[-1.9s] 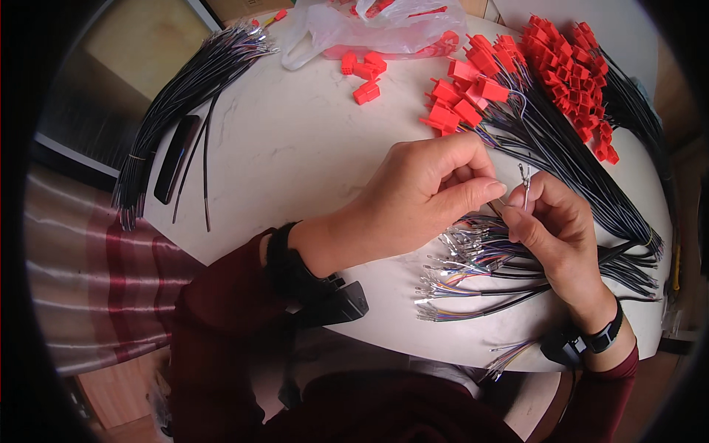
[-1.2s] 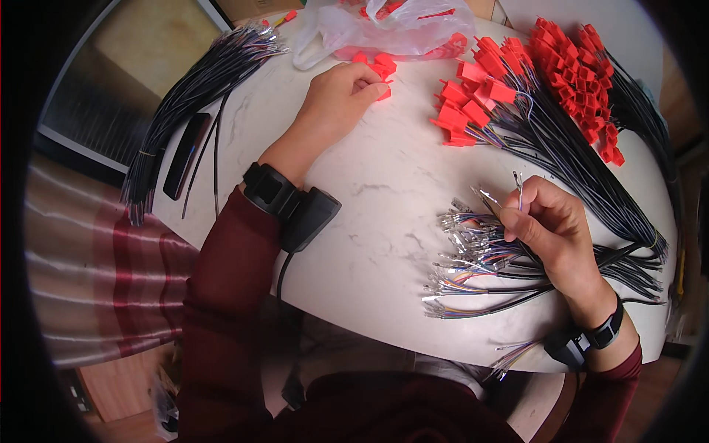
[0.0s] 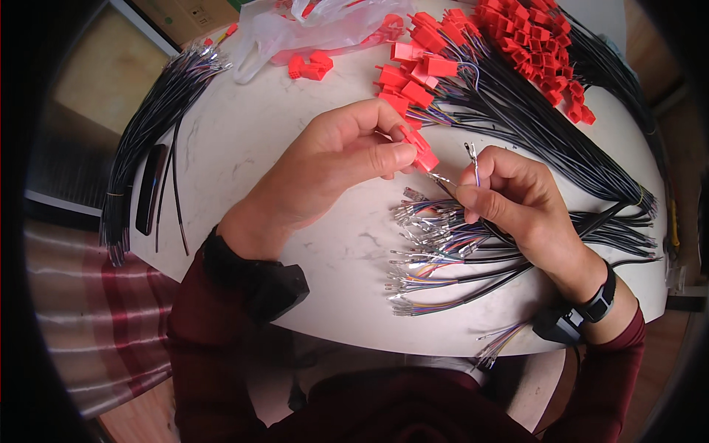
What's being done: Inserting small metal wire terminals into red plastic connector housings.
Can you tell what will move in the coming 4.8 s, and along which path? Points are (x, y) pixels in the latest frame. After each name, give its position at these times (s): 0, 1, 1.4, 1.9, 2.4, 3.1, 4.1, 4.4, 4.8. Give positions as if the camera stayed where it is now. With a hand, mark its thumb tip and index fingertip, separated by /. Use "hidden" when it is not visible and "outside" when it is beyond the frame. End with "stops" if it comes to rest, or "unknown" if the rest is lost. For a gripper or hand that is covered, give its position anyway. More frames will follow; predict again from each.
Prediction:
red plastic connector housing: (418, 148) (419, 149) (423, 152) (420, 147) (429, 156) (430, 163) (438, 169) (439, 170) (441, 178)
left hand: (408, 151)/(413, 146) (398, 141)/(417, 132) (402, 147)/(420, 134) (399, 143)/(417, 127) (411, 157)/(425, 138) (419, 164)/(428, 150) (429, 173)/(438, 152) (431, 177)/(440, 157) (431, 178)/(440, 161)
right hand: (465, 196)/(468, 201) (477, 191)/(481, 195) (473, 193)/(473, 194) (476, 195)/(479, 197) (470, 192)/(476, 197) (467, 199)/(472, 208) stops

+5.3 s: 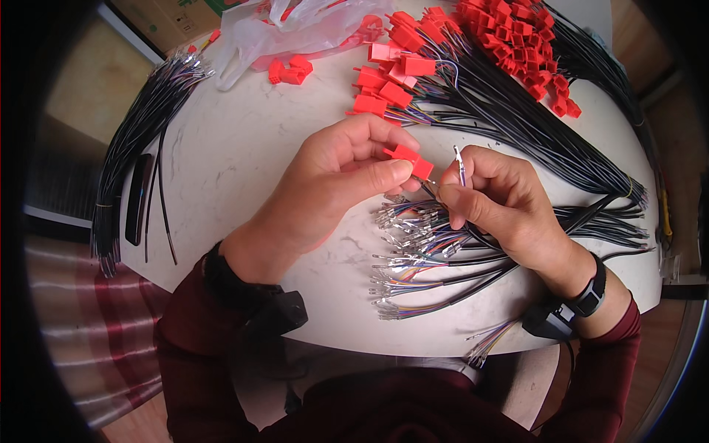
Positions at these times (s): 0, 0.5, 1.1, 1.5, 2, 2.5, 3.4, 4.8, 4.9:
red plastic connector housing: (412, 163) (417, 173) (418, 172) (406, 185) (397, 184) (401, 187) (402, 170) (412, 169) (413, 170)
left hand: (405, 169)/(415, 149) (411, 181)/(418, 161) (413, 183)/(418, 164) (424, 185)/(428, 172) (424, 188)/(427, 178) (423, 178)/(419, 176) (403, 178)/(417, 157) (408, 181)/(426, 161) (409, 182)/(426, 164)
right hand: (450, 192)/(449, 204) (447, 201)/(459, 216) (445, 195)/(451, 210) (445, 193)/(434, 215) (443, 195)/(431, 212) (445, 195)/(437, 201) (460, 178)/(461, 183) (473, 194)/(470, 191) (472, 196)/(467, 193)

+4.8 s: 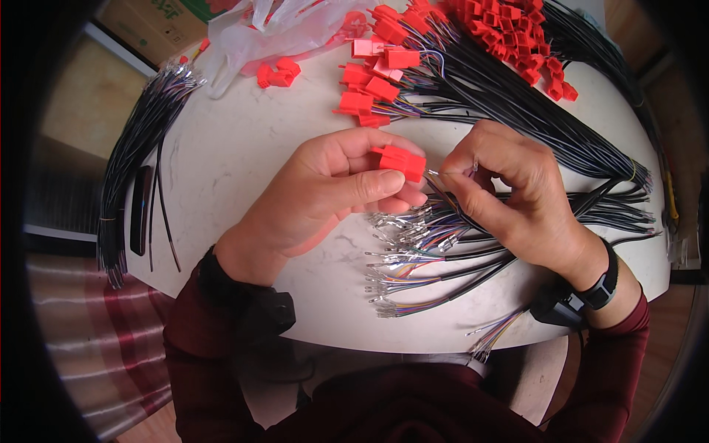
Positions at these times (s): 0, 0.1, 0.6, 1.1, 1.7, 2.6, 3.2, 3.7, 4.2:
red plastic connector housing: (401, 163) (403, 164) (403, 168) (409, 176) (400, 163) (392, 151) (393, 152) (395, 161) (399, 174)
black cable with colored wires and metal terminals: (464, 217) (464, 218) (464, 221) (461, 225) (462, 219) (464, 201) (465, 206) (462, 213) (459, 222)
left hand: (397, 175)/(416, 154) (398, 177)/(417, 157) (401, 177)/(415, 169) (407, 185)/(419, 180) (400, 177)/(415, 168) (390, 162)/(404, 156) (392, 166)/(409, 154) (392, 176)/(410, 153) (397, 190)/(409, 166)
right hand: (466, 185)/(462, 182) (465, 187)/(459, 184) (461, 191)/(456, 185) (459, 196)/(452, 184) (445, 177)/(449, 182) (469, 132)/(452, 138) (460, 159)/(457, 165) (457, 180)/(458, 175) (456, 194)/(458, 187)

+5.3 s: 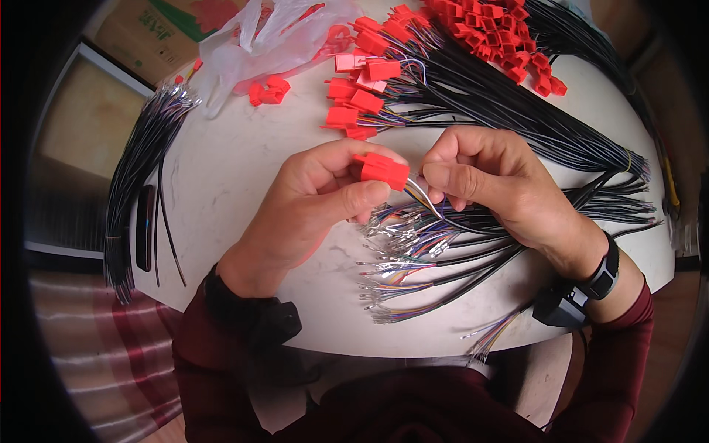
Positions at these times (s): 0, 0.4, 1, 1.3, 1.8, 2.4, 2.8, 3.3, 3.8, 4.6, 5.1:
right hand: (437, 174)/(433, 187) (434, 187)/(443, 190) (445, 194)/(448, 191) (439, 193)/(440, 197) (442, 191)/(442, 192) (439, 184)/(439, 189) (448, 186)/(453, 189) (441, 192)/(443, 191) (448, 193)/(447, 190) (452, 190)/(452, 182) (453, 190)/(455, 187)

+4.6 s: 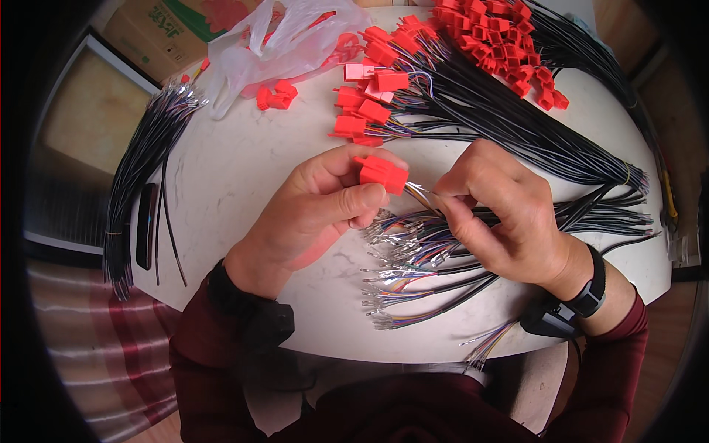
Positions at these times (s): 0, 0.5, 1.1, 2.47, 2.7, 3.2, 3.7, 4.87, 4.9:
red plastic connector housing: (383, 174) (385, 180) (383, 181) (391, 190) (393, 191) (392, 185) (387, 187) (391, 191) (392, 191)
black cable with colored wires and metal terminals: (449, 221) (450, 230) (449, 231) (450, 240) (450, 241) (449, 237) stops
left hand: (379, 193)/(397, 167) (379, 195)/(400, 171) (377, 196)/(398, 171) (381, 198)/(404, 187) (386, 200)/(404, 194) (387, 201)/(406, 180) stops
right hand: (454, 203)/(455, 196) (455, 203)/(457, 200) (452, 204)/(453, 198) (449, 207)/(449, 202) (448, 213)/(449, 205) (438, 200)/(436, 197) (446, 208)/(444, 196) (442, 201)/(442, 197) (441, 202)/(441, 198)

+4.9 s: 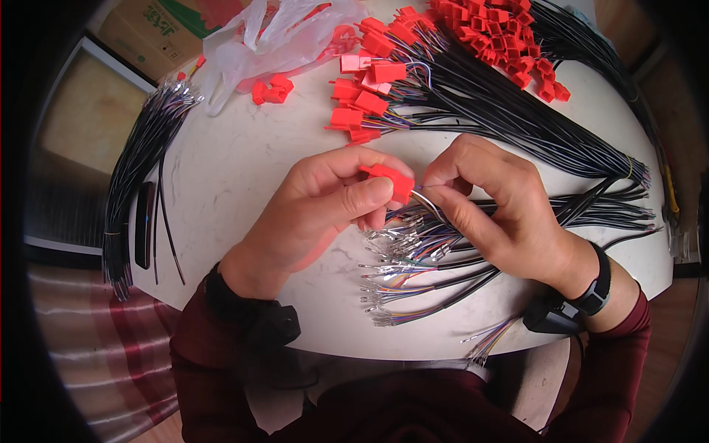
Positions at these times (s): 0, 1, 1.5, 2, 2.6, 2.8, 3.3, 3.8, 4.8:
red plastic connector housing: (390, 183) (405, 150) (421, 135) (409, 155) (418, 159) (390, 191) (391, 185) (385, 190) (392, 207)
black cable with colored wires and metal terminals: (450, 227) (457, 214) (457, 214) (453, 225) (453, 225) (453, 232) (460, 227) (453, 226) (452, 240)
left hand: (382, 184)/(405, 175) (389, 169)/(392, 145) (385, 193)/(389, 175) (385, 196)/(390, 181) (392, 195)/(397, 180) (389, 202)/(402, 178) (377, 200)/(395, 168) (379, 180)/(397, 167) (397, 196)/(408, 171)
right hand: (441, 194)/(441, 190) (437, 184)/(441, 184) (447, 178)/(442, 177) (439, 198)/(434, 190) (451, 202)/(427, 194) (446, 193)/(421, 194) (444, 187)/(438, 172) (437, 196)/(429, 176) (420, 203)/(417, 199)

